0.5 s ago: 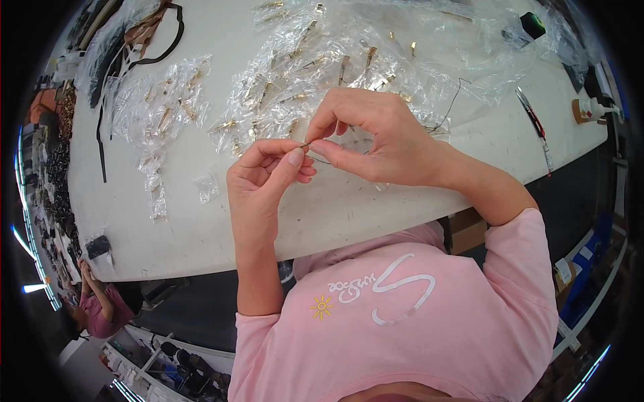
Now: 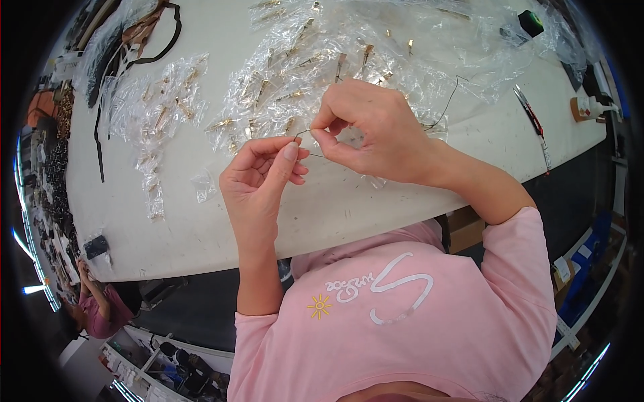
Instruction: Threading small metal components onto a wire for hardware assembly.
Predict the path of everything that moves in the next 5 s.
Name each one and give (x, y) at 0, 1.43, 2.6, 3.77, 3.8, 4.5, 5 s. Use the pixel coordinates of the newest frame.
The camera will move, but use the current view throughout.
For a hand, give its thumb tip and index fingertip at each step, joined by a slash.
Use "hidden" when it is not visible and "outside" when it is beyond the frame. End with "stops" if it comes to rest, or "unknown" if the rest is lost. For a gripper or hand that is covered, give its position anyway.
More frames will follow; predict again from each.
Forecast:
thin dark wire: (318, 156) (318, 159) (343, 155) (315, 157) (315, 157) (320, 161) (317, 164)
right hand: (322, 134)/(333, 127) (319, 142)/(308, 138) (312, 150)/(308, 143) (314, 140)/(320, 134) (314, 141)/(319, 134) (317, 147)/(318, 141) (316, 148)/(314, 140)

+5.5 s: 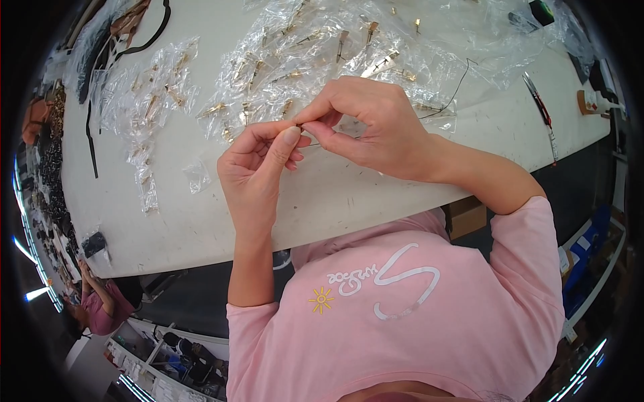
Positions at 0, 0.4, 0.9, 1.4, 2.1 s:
right hand: (314, 129)/(315, 123) (318, 127)/(324, 121) (318, 127)/(322, 119) (318, 119)/(315, 112) (324, 119)/(324, 114)

